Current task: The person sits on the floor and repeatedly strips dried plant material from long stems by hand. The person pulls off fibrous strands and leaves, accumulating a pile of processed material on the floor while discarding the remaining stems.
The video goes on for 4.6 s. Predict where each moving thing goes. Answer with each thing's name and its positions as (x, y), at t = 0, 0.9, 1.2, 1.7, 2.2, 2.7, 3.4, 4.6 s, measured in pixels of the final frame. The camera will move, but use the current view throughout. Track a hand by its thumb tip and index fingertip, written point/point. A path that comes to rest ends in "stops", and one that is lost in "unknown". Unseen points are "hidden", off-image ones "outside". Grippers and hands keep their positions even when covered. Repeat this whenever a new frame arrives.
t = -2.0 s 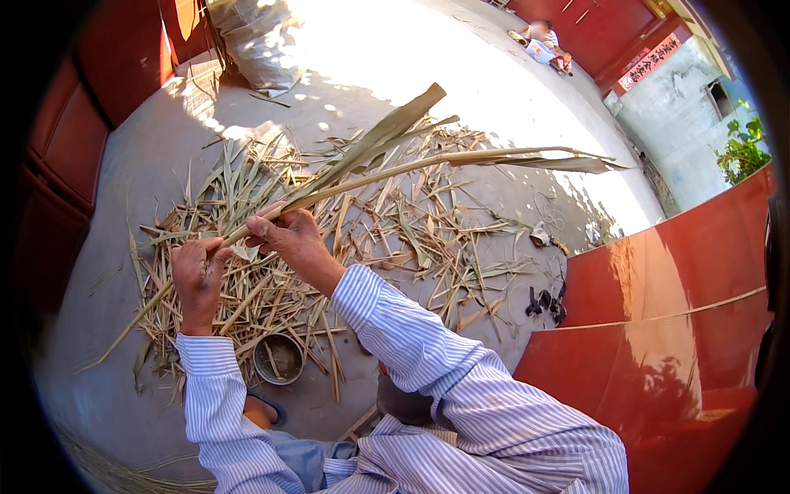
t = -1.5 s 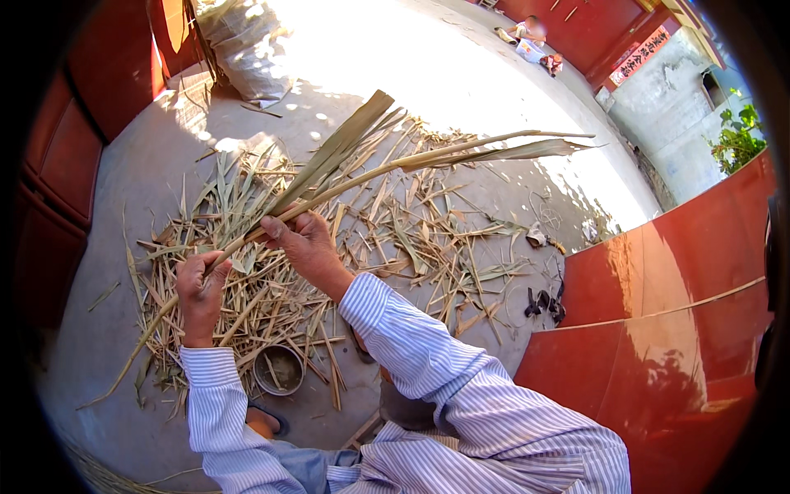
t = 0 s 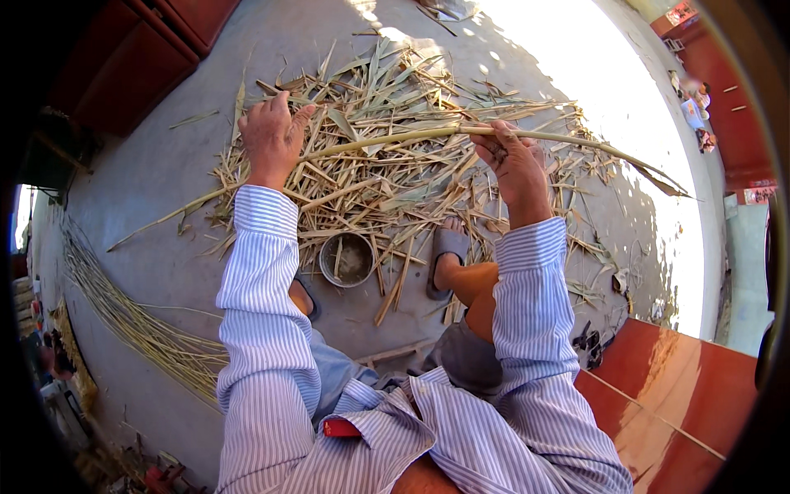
thick yellow-green reed stem: (364, 143) (433, 115) (426, 126) (408, 136) (341, 162) (329, 150) (341, 110) (351, 111)
left hand: (316, 108)/(296, 98) (361, 131)/(350, 129) (358, 149)/(349, 140) (393, 145)/(386, 137) (304, 105)/(285, 96) (343, 134)/(340, 133) (318, 121)/(313, 114) (356, 115)/(346, 97)
right hand: (501, 123)/(491, 122) (479, 113)/(468, 117) (496, 115)/(481, 119) (483, 117)/(471, 121) (494, 125)/(482, 126) (493, 118)/(479, 121) (503, 109)/(493, 106) (519, 122)/(501, 118)

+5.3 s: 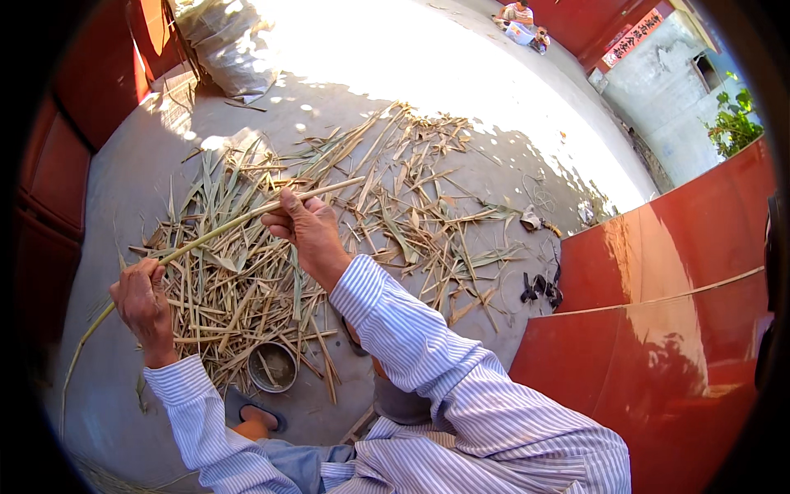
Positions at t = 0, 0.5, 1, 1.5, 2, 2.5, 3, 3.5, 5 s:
thick yellow-green reed stem: (185, 248) (197, 258) (172, 296) (150, 299) (152, 307) (137, 319) (97, 371) (132, 474) hidden
left hand: (162, 265)/(156, 264) (206, 260)/(199, 259) (193, 282)/(190, 285) (183, 279)/(169, 283) (175, 289)/(164, 293) (168, 293)/(159, 297) (157, 315)/(157, 322) (161, 466)/(159, 463) (217, 388)/(208, 377)
right hand: (290, 188)/(278, 199) (238, 227)/(238, 231) (229, 232)/(225, 228) (253, 215)/(249, 223) (254, 241)/(255, 240) (270, 211)/(277, 197) (277, 220)/(278, 224) (189, 350)/(191, 340) (254, 325)/(258, 330)

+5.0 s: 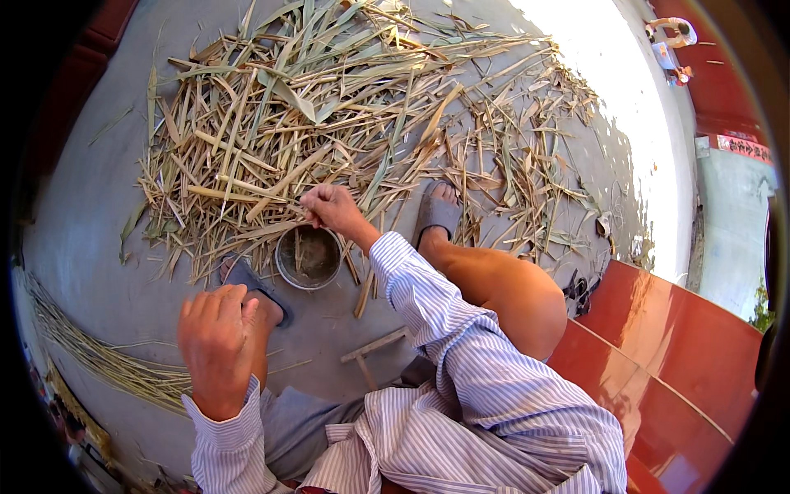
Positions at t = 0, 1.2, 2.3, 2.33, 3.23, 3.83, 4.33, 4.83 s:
thin dry reed stem: hidden hidden (491, 69) (472, 67) (446, 54) (343, 112) (326, 116) (331, 121)
left hand: (250, 306)/(242, 289) (265, 261)/(253, 242) (232, 214)/(220, 213) (219, 219)/(208, 218) (158, 232)/(156, 239) (242, 204)/(209, 207) (222, 207)/(199, 207) (253, 184)/(234, 187)
right hand: (310, 198)/(312, 205) (501, 9)/(496, 25) (483, 38)/(479, 47) (480, 37)/(476, 48) (513, 25)/(490, 22) (404, 60)/(399, 84) (484, 34)/(466, 49) (460, 57)/(436, 52)

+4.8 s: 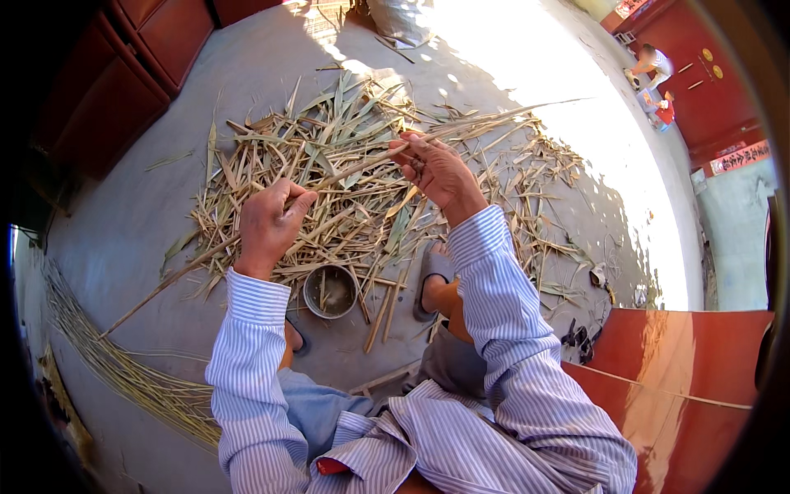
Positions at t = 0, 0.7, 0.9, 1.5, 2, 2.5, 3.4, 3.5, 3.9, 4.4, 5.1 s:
thin dry reed stem: (352, 169) (384, 148) (374, 152) (369, 159) (398, 145) (388, 142) (395, 142) (407, 139) (395, 140) (360, 144) (403, 142)
left hand: (310, 194)/(298, 196) (313, 185)/(299, 186) (328, 180)/(312, 181) (313, 190)/(298, 196) (314, 184)/(301, 188) (260, 202)/(248, 202) (288, 199)/(276, 207) (293, 198)/(282, 206) (296, 194)/(286, 197) (315, 180)/(304, 186) (326, 188)/(312, 193)
right hand: (419, 133)/(408, 132) (392, 137)/(387, 150) (373, 155)/(368, 169) (431, 124)/(421, 127) (453, 119)/(440, 125) (474, 115)/(466, 123) (441, 120)/(428, 123) (442, 120)/(431, 126) (396, 143)/(392, 152) (436, 132)/(427, 134) (447, 124)/(436, 126)

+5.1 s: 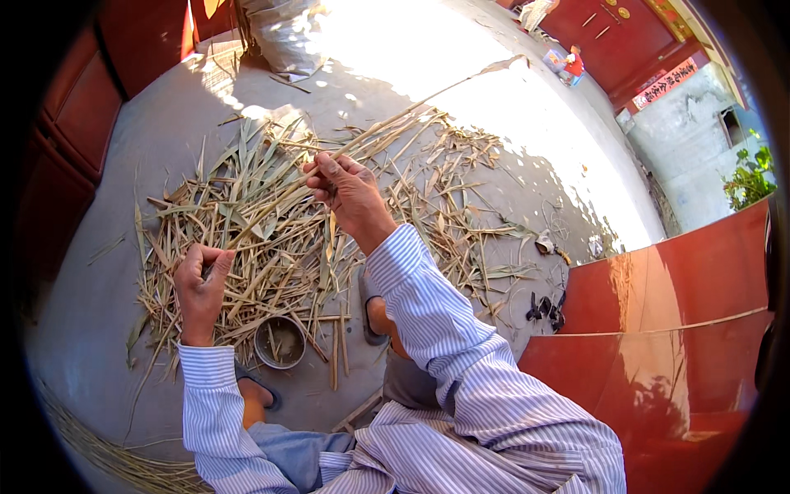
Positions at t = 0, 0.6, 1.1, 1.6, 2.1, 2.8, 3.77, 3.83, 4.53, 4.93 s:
thin dry reed stem: (290, 189) (277, 202) (270, 217) (291, 203) (282, 204) (266, 223) (257, 197) (251, 202) (277, 208) (272, 193)
left hand: (232, 253)/(222, 260) (202, 271)/(195, 278) (214, 272)/(205, 278) (218, 265)/(207, 271) (222, 257)/(213, 261) (232, 256)/(222, 260) (171, 266)/(164, 279) (173, 262)/(166, 272) (232, 249)/(220, 257) (174, 260)/(165, 266)
right hand: (328, 158)/(319, 162) (318, 167)/(313, 179) (351, 144)/(342, 151) (354, 147)/(348, 161) (340, 156)/(332, 168) (308, 170)/(303, 182) (404, 136)/(396, 138) (400, 140)/(392, 142) (331, 160)/(325, 174) (373, 147)/(367, 159)

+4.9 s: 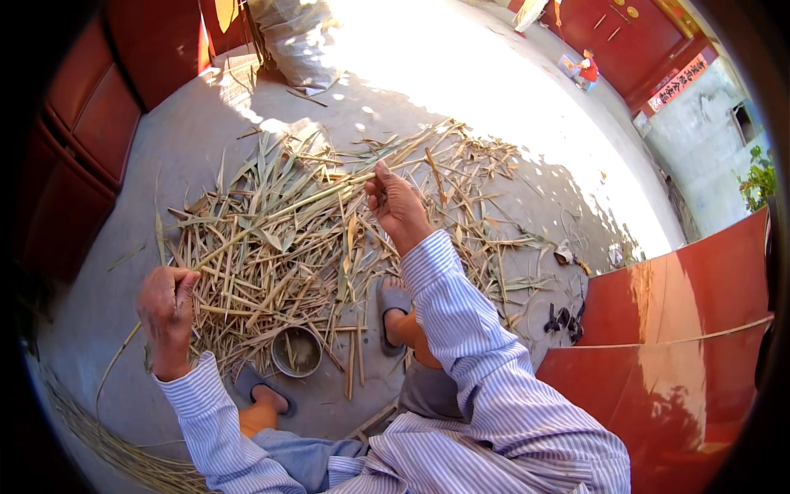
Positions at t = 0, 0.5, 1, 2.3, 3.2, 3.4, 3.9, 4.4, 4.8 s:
thin dry reed stem: (284, 210) (290, 232) (280, 243) (277, 217) (270, 227) (264, 242) (267, 252) (286, 248) (286, 260)
left hand: (191, 274)/(183, 279) (252, 268)/(242, 271) (256, 276)/(245, 277) (222, 271)/(214, 276) (196, 306)/(189, 311) (201, 304)/(194, 308) (219, 310)/(212, 310) (231, 317)/(221, 316) (222, 327)/(213, 326)
right hand: (382, 162)/(378, 174) (352, 171)/(351, 181) (323, 191)/(315, 199) (313, 187)/(306, 181) (421, 154)/(418, 156) (462, 170)/(455, 170) (318, 185)/(317, 192) (354, 172)/(356, 180) (406, 160)/(405, 165)

